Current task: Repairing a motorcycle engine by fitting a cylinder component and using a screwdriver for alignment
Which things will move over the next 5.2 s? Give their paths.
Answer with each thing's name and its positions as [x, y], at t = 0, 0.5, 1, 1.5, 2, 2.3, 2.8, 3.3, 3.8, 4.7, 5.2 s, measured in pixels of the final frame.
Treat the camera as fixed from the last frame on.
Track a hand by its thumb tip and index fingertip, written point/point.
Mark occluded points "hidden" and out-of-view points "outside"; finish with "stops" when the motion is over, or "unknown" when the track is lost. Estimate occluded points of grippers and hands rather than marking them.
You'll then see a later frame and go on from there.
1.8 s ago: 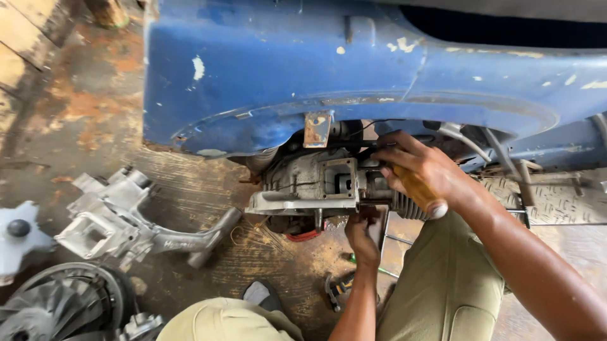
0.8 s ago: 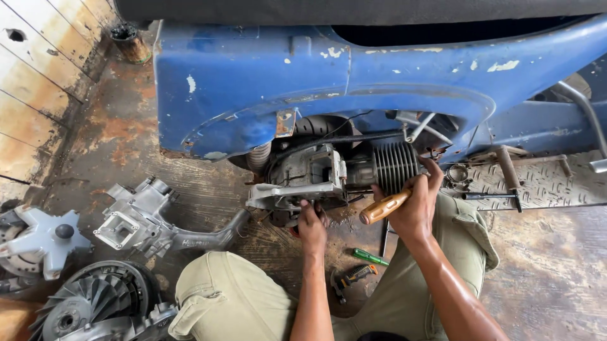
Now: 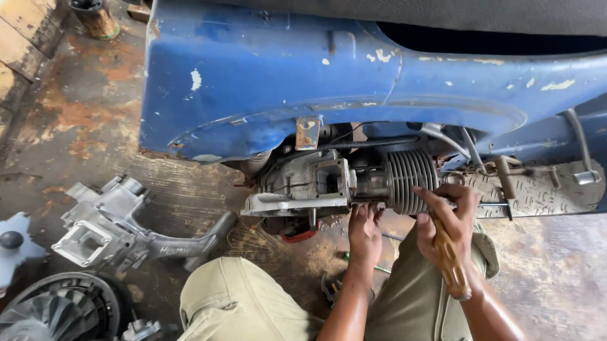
large amber-handled screwdriver: [446, 248] [394, 234] [395, 224] [413, 214] [402, 154] [400, 162] [402, 162] [401, 174] [407, 170] [402, 177] [384, 185]
finned engine cylinder: [406, 181] [402, 169] [402, 168] [402, 167] [399, 177] [399, 179] [401, 179] [399, 179] [395, 175] stops
left hand: [366, 207]/[370, 192] [365, 202]/[375, 202] [370, 210]/[379, 199] [367, 210]/[378, 193] [371, 214]/[370, 204] [371, 208]/[371, 201] [373, 201]/[373, 197] [374, 198]/[372, 198] [375, 196]/[372, 198] [375, 200]/[374, 207] [377, 202]/[375, 202]
right hand: [422, 214]/[415, 188] [379, 212]/[383, 197] [377, 207]/[381, 191] [387, 194]/[395, 191] [371, 165]/[386, 165] [371, 169]/[385, 168] [377, 171]/[387, 169] [379, 176]/[382, 171] [379, 172]/[384, 170] [385, 178]/[385, 173] [373, 188]/[368, 166]

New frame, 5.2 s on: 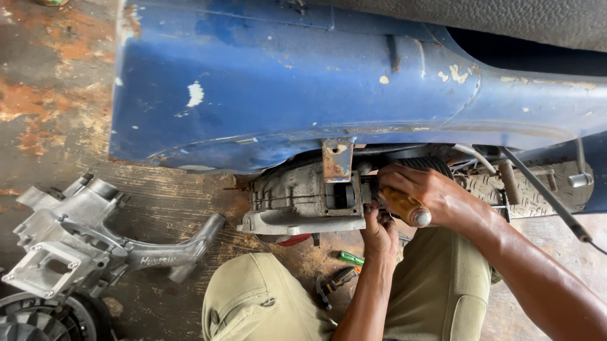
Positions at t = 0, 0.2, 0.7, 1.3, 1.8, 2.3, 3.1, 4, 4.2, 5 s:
large amber-handled screwdriver: [398, 202] [392, 195] [416, 191] [432, 247] [423, 249] [426, 252] [428, 250] [426, 232] [429, 233] [425, 205]
left hand: [375, 205]/[372, 205] [375, 202]/[373, 199] [375, 198]/[371, 195] [367, 205]/[373, 195] [366, 204]/[375, 197] [370, 201]/[373, 205] [372, 198]/[373, 200] [378, 198]/[377, 197] [379, 198]/[376, 195] [377, 194]/[372, 191]
right hand: [385, 204]/[380, 179] [378, 201]/[374, 178] [392, 195]/[397, 191] [395, 225]/[405, 220] [390, 221]/[399, 221] [392, 223]/[400, 220] [396, 226]/[408, 223] [394, 213]/[403, 210] [393, 212]/[402, 210] [390, 201]/[401, 198]

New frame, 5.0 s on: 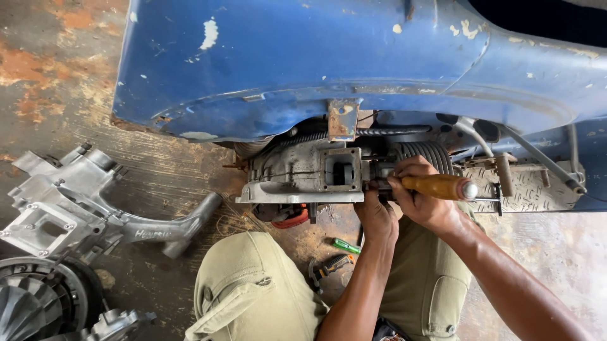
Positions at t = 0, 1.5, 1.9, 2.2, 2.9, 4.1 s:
large amber-handled screwdriver: [425, 186] [420, 163] [404, 169] [401, 159] [450, 184] [452, 166]
finned engine cylinder: [414, 169] [417, 171] [422, 172] [419, 175] [428, 176] [422, 168]
left hand: [377, 181]/[372, 179] [370, 180]/[365, 177] [377, 179]/[372, 174] [370, 183]/[365, 178] [366, 183]/[360, 174] [363, 176]/[360, 180]
right hand: [391, 181]/[401, 178] [387, 172]/[401, 172] [376, 175]/[387, 170] [375, 172]/[383, 158] [412, 180]/[411, 174] [426, 165]/[423, 159]

